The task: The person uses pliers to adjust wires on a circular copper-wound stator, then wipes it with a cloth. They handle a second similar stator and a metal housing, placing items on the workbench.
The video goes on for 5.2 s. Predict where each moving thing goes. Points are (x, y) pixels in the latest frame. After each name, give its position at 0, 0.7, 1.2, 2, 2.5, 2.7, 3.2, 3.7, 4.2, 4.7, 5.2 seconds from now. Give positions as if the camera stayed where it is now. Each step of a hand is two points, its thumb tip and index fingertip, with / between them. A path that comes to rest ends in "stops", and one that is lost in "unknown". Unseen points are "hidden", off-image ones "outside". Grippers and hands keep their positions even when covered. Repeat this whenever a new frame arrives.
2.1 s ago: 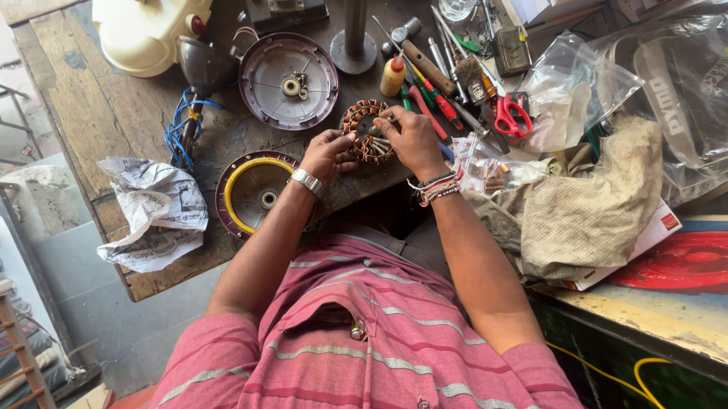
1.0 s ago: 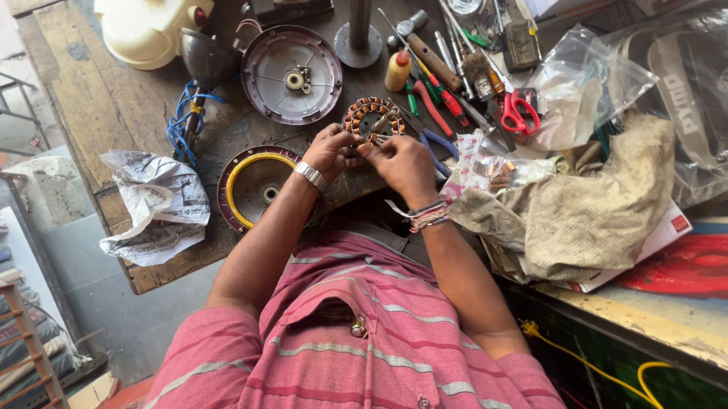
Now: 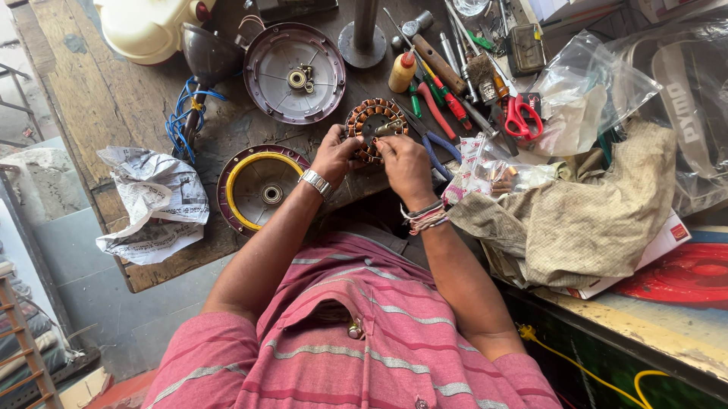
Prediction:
copper-wound stator with metal shaft: (377, 127) (376, 128) (378, 126) (375, 126) (376, 127) (375, 127) (338, 110) (362, 134) (368, 138) stops
left hand: (360, 137)/(355, 132) (359, 136)/(355, 130) (360, 136)/(357, 130) (353, 131)/(354, 127) (354, 131)/(356, 128) (354, 132)/(355, 128) (337, 135)/(325, 114) (371, 168)/(354, 147) (372, 172)/(354, 150) stops
right hand: (378, 141)/(380, 140) (426, 159)/(419, 165) (419, 167)/(418, 181) (424, 150)/(417, 145) (398, 144)/(403, 137) (399, 146)/(403, 140) (405, 149)/(404, 143) (399, 160)/(407, 145) (395, 163)/(400, 154) stops

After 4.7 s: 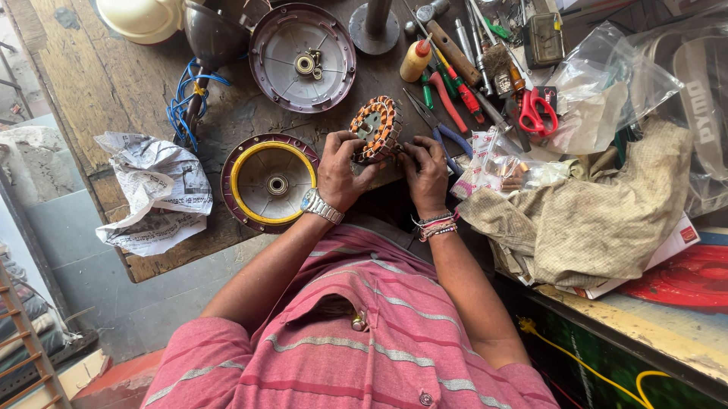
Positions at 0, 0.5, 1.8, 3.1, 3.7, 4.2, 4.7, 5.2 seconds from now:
grey metal housing cover with maroon rim: (303, 58) (303, 58) (303, 58) (303, 58) (304, 61) (302, 59) outside outside
left hand: (379, 166)/(361, 141) (379, 167)/(361, 141) (388, 149)/(375, 126) (370, 174)/(363, 149) (292, 95)/(258, 78) (278, 84)/(266, 77) (205, 8)/(190, 2) outside

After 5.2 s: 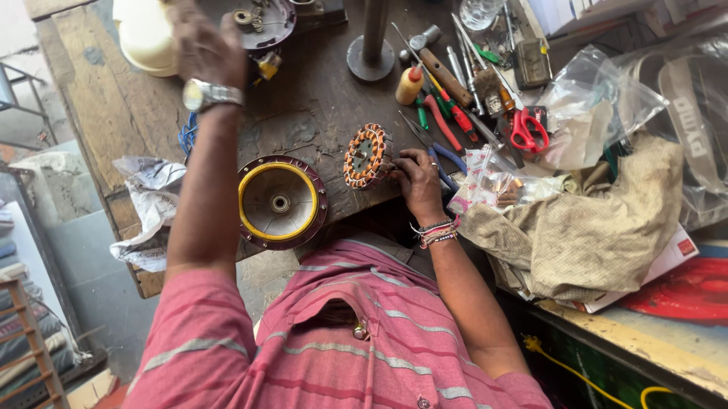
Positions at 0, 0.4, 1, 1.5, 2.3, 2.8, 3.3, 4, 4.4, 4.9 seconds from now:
copper-wound stator with metal shaft: (366, 156) (371, 153) (364, 155) (362, 159) (355, 154) (393, 154) (387, 147) stops
crumpled newspaper sheet: (147, 211) (147, 211) (147, 211) (147, 211) (147, 211) (147, 211) (147, 211) (147, 211) (176, 201) (167, 201)
metal pipe stand with round base: (373, 32) (382, 35) (359, 60) (355, 72) stops
left hand: (233, 16)/(200, 4) outside (382, 46)/(364, 28) (368, 188)/(353, 164) (343, 147)/(341, 138) (366, 149)/(370, 144) (365, 144)/(367, 142) (241, 154)/(235, 143) (179, 227)/(171, 217) (154, 191)/(148, 185)
right hand: (395, 173)/(397, 162) (399, 172)/(399, 160) (394, 177)/(399, 170) (387, 186)/(389, 179) (406, 179)/(399, 178) (422, 170)/(412, 164) (416, 170)/(415, 160) (385, 204)/(383, 197) (381, 222)/(378, 218) (390, 218)/(388, 215)

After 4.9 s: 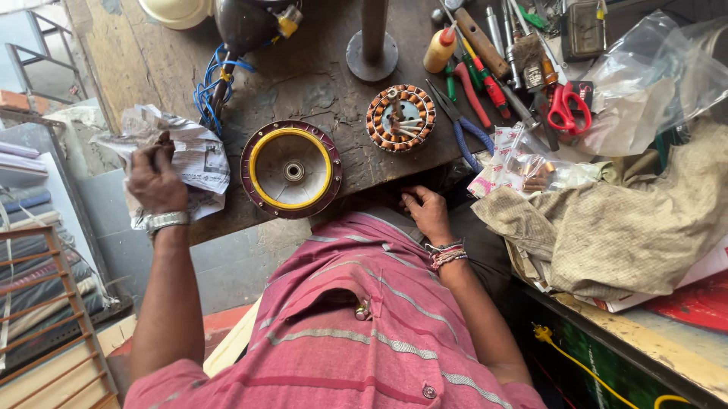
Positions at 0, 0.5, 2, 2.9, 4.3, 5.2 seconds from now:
copper-wound stator with red and white leads: hidden (193, 147) (190, 148) (366, 167) (358, 190) (368, 165)
crumpled newspaper sheet: (174, 162) (154, 156) (193, 156) stops
left hand: (165, 151)/(160, 144) (231, 160)/(169, 120) (230, 164)/(160, 115) (366, 208)/(364, 113) (307, 162)/(345, 168) (331, 142)/(368, 134)
right hand: (404, 195)/(403, 191) (402, 191)/(400, 186) (405, 194)/(403, 187) (394, 171)/(382, 141) (385, 195)/(379, 172) (394, 198)/(407, 171)

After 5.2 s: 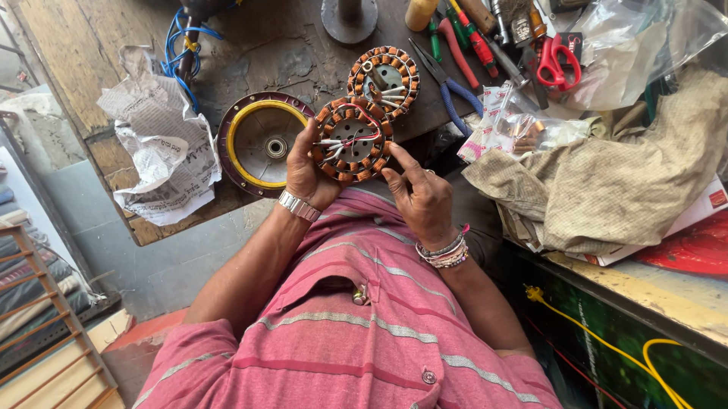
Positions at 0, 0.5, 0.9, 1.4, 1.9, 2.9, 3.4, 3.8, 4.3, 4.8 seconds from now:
copper-wound stator with red and white leads: (351, 139) (348, 128) (351, 134) (369, 149) (371, 153) (349, 140) (360, 145) (362, 150) (364, 161) (388, 169)
crumpled newspaper sheet: (162, 141) (162, 141) (162, 141) (162, 141) (162, 141) (162, 141) (162, 141) (162, 141) (162, 141) (141, 153)
left hand: (309, 117)/(348, 106) (300, 109)/(337, 97) (293, 115)/(342, 110) (314, 129)/(365, 131) (327, 137)/(361, 132) (290, 111)/(347, 102) (299, 114)/(360, 118) (323, 123)/(363, 123) (342, 139)/(335, 125) (165, 155)/(159, 146)
right hand: (382, 170)/(393, 141) (359, 196)/(365, 164) (339, 211)/(341, 171) (327, 208)/(337, 156) (342, 188)/(371, 127) (394, 154)/(406, 130) (375, 153)/(378, 142) (369, 149)/(378, 143) (369, 169)/(376, 142) (397, 169)/(403, 152)

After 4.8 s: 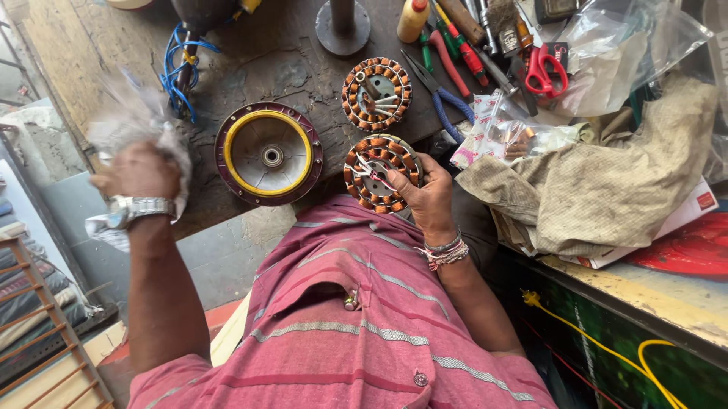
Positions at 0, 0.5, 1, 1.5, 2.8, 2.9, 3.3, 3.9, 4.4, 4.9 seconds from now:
copper-wound stator with red and white leads: (382, 173) (428, 159) (334, 145) (325, 142) (367, 125) (372, 132) (375, 131) hidden hidden hidden
crumpled newspaper sheet: (139, 157) (232, 103) (293, 144) (340, 133) (373, 132) (376, 130) (376, 115) (346, 135) (395, 108) (391, 158)
left hand: (162, 159)/(156, 150) (201, 132)/(202, 131) (222, 122)/(231, 71) (289, 109)/(341, 95) (308, 113)/(352, 110) (320, 115)/(363, 116) (336, 120)/(380, 121) (316, 176)/(340, 143) (369, 150)/(346, 111) (360, 184)/(377, 144)
right hand: (392, 173)/(397, 156) (447, 166)/(454, 144) (345, 148)/(350, 128) (335, 148)/(344, 122) (411, 174)/(417, 154) (408, 165)/(417, 140) (406, 153)/(413, 133) (367, 207)/(379, 167) (394, 171)/(407, 141) (391, 189)/(401, 151)

